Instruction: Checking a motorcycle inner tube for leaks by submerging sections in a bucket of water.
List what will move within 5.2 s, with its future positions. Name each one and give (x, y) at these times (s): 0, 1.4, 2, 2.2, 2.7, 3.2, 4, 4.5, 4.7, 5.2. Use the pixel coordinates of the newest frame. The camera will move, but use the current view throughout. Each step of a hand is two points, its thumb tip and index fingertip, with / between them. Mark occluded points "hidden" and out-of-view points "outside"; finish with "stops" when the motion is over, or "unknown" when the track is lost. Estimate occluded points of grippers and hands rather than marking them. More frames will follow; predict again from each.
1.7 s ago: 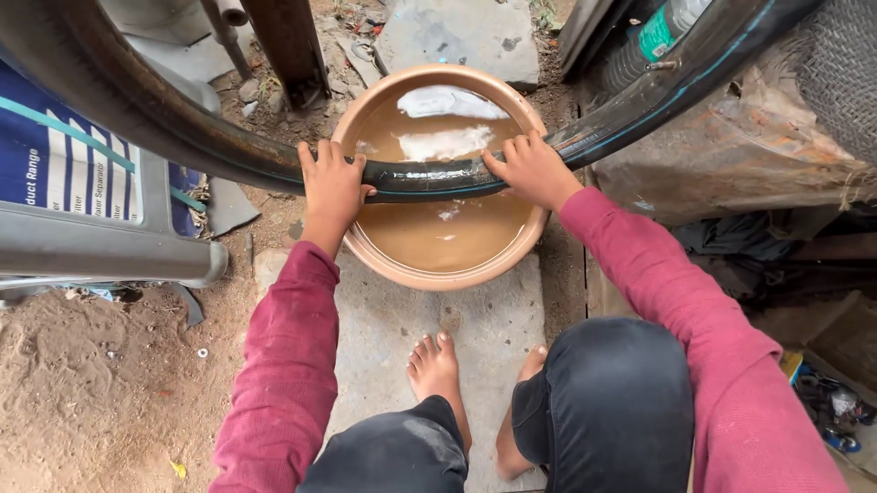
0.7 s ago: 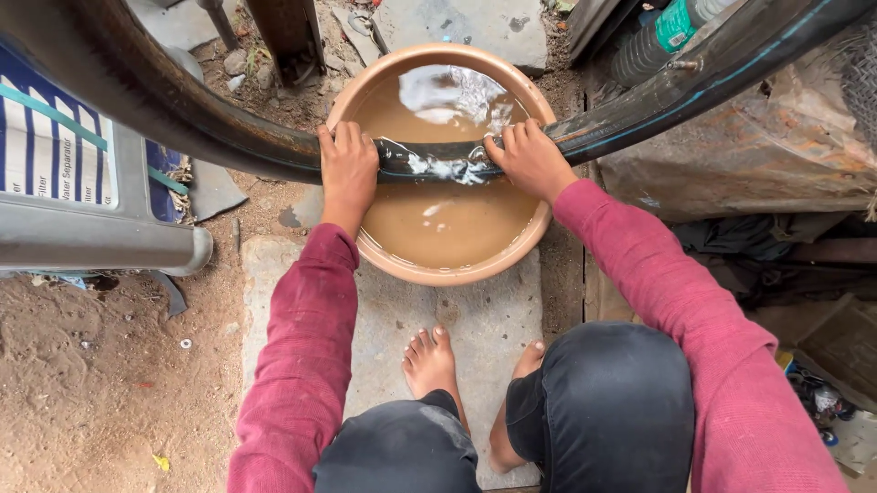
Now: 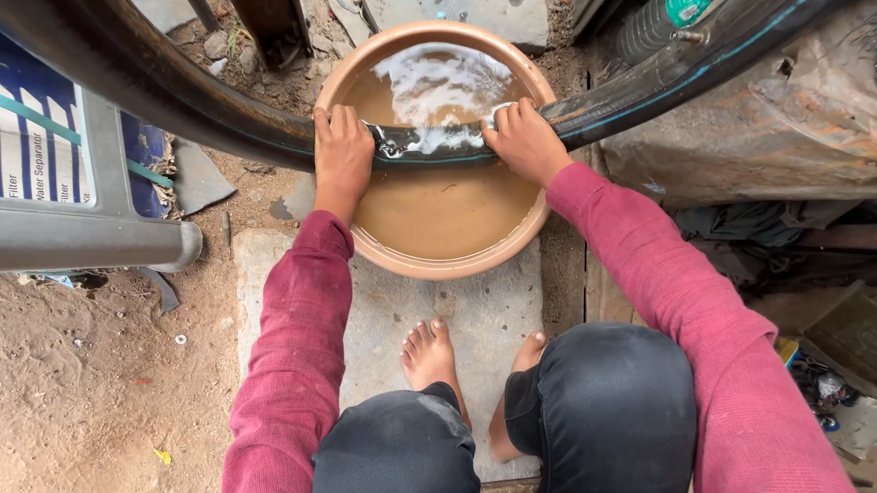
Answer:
black inner tube with blue stripe: (429, 145) (429, 148) (435, 151) (433, 155) (428, 158) (433, 161) (443, 172) (458, 174) (454, 172) (446, 169)
left hand: (356, 142)/(349, 126) (357, 144)/(351, 134) (383, 163)/(362, 129) (383, 175)/(361, 131) (363, 174)/(344, 127) (362, 187)/(341, 137) (358, 193)/(337, 132) (405, 185)/(424, 163) (401, 184)/(420, 162) (400, 177)/(411, 163)
right hand: (504, 137)/(489, 116) (498, 133)/(494, 111) (509, 140)/(499, 115) (515, 157)/(501, 105) (503, 170)/(503, 104) (510, 172)/(517, 101) (545, 167)/(514, 132) (520, 175)/(493, 146) (515, 170)/(486, 143) (503, 167)/(478, 142)

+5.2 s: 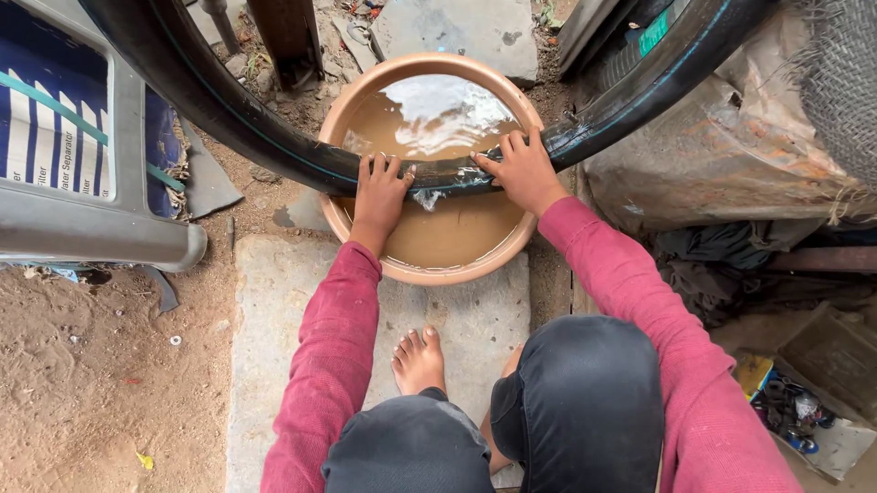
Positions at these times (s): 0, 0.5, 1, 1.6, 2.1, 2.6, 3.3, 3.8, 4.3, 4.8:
black inner tube with blue stripe: (443, 178) (441, 176) (442, 172) (441, 168) (442, 167) (440, 172) (446, 199) stops
left hand: (400, 184)/(411, 172) (401, 183)/(410, 166) (402, 178)/(409, 159) (403, 180)/(405, 157) (403, 184)/(408, 154) (393, 184)/(400, 155) (413, 197)/(389, 172) (397, 169)/(398, 160) (456, 148)/(456, 155) (353, 165)/(311, 152)
right hand: (496, 178)/(473, 154) (500, 170)/(472, 149) (496, 168)/(471, 146) (496, 169)/(471, 144) (494, 168)/(471, 140) (491, 178)/(477, 149) (474, 135)/(481, 126) (431, 136)/(445, 160) (450, 135)/(440, 154) (662, 119)/(667, 112)

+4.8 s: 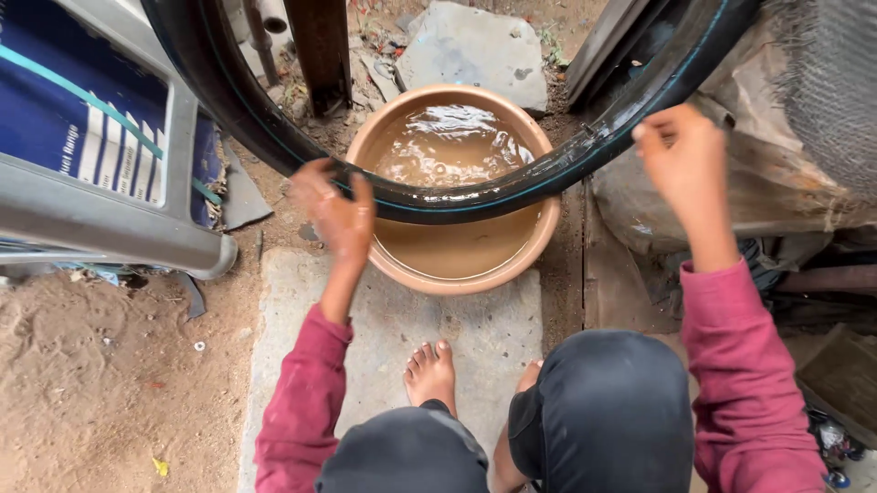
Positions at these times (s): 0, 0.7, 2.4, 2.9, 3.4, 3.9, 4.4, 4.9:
left hand: (360, 173)/(322, 161) (292, 155)/(243, 120) (217, 4)/outside (229, 90)/(164, 67) (224, 124)/(122, 119) (408, 168)/(370, 132) (397, 193)/(350, 170) (397, 199)/(348, 171)

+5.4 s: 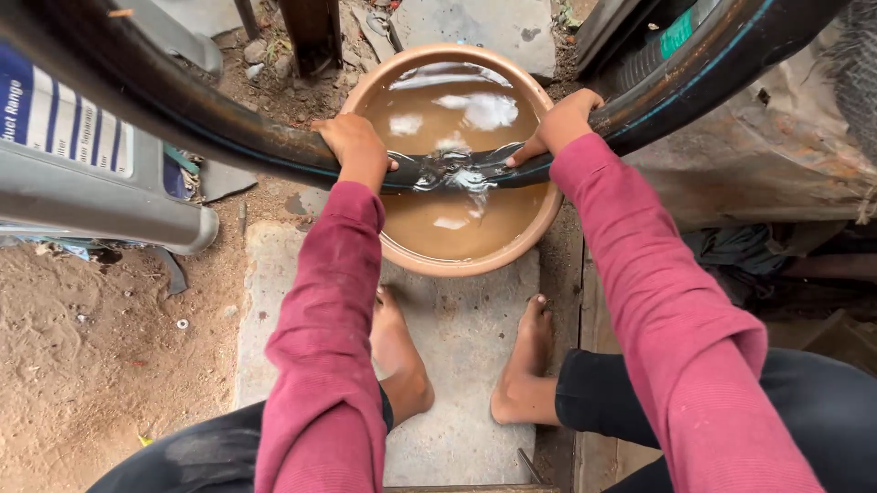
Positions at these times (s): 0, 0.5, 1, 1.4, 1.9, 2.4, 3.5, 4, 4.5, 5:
left hand: (395, 174)/(352, 139) (390, 176)/(349, 146) (365, 150)/(355, 146) (402, 178)/(347, 139) (369, 150)/(333, 122) (371, 150)/(343, 127) (372, 158)/(350, 141) (376, 147)/(352, 127) (374, 147)/(351, 139) (373, 146)/(352, 135)
right hand: (510, 170)/(557, 130) (514, 176)/(561, 128) (522, 174)/(563, 131) (539, 167)/(564, 142) (533, 177)/(566, 134) (533, 178)/(567, 138) (526, 177)/(559, 144) (518, 161)/(547, 104) (461, 129)/(455, 136) (453, 125)/(446, 136)

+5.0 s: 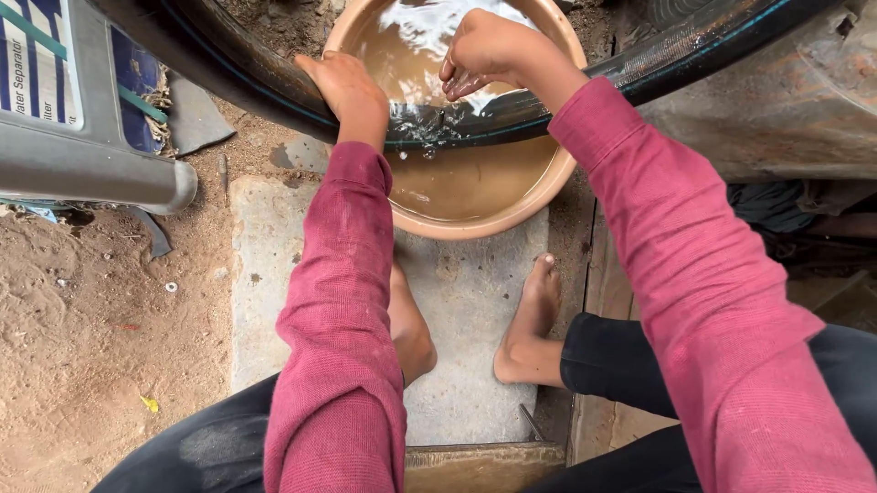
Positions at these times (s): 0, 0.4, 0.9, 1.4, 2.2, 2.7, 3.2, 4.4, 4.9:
black inner tube with blue stripe: (452, 125) (454, 125) (477, 123) (477, 128) (470, 112) (458, 103) (461, 101) (453, 108) (458, 108)
left hand: (363, 88)/(338, 74) (365, 81)/(337, 66) (378, 107)/(340, 66) (379, 115)/(315, 74) (416, 115)/(355, 20) (381, 125)/(349, 63) (388, 113)/(322, 70) (370, 97)/(339, 76) (376, 93)/(351, 82)
right hand: (459, 62)/(450, 76) (525, 90)/(527, 53) (650, 114)/(640, 58) (664, 113)/(663, 68) (570, 123)/(583, 70) (536, 135)/(558, 62) (560, 103)/(611, 56) (518, 114)/(569, 63) (525, 103)/(567, 61)

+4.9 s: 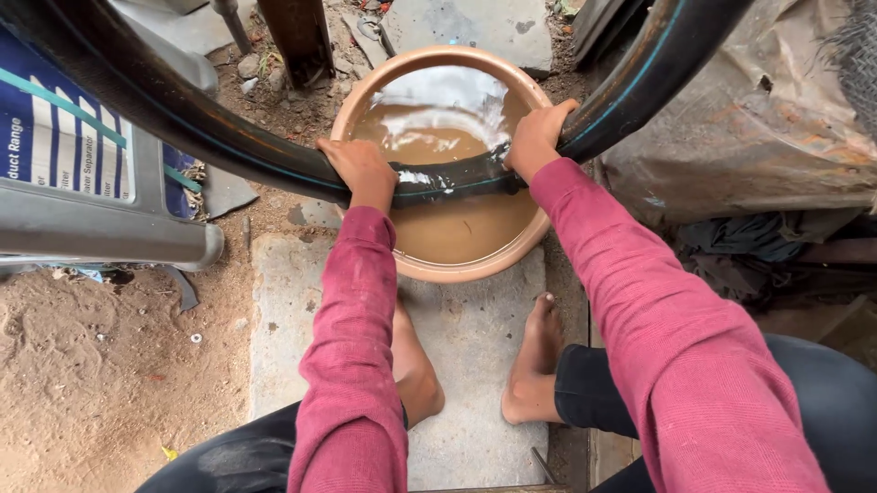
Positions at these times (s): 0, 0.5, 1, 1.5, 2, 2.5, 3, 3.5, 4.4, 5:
black inner tube with blue stripe: (449, 179) (448, 181) (447, 181) (448, 179) (445, 178) (445, 186) (444, 188) (431, 171) (450, 174) (459, 170)
left hand: (378, 171)/(356, 164) (374, 168)/(356, 170) (372, 169)/(354, 164) (375, 174)/(354, 170) (385, 180)/(356, 166) (391, 191)/(349, 166) (387, 191)/(324, 160) (338, 170)/(261, 131) (388, 161)/(328, 118) (357, 167)/(317, 139)
right hand: (509, 171)/(544, 135) (513, 161)/(538, 139) (501, 177)/(538, 139) (504, 172)/(540, 135) (502, 173)/(542, 139) (506, 182)/(547, 138) (511, 183)/(554, 136) (519, 185)/(536, 123) (562, 171)/(571, 126) (567, 174)/(572, 123)

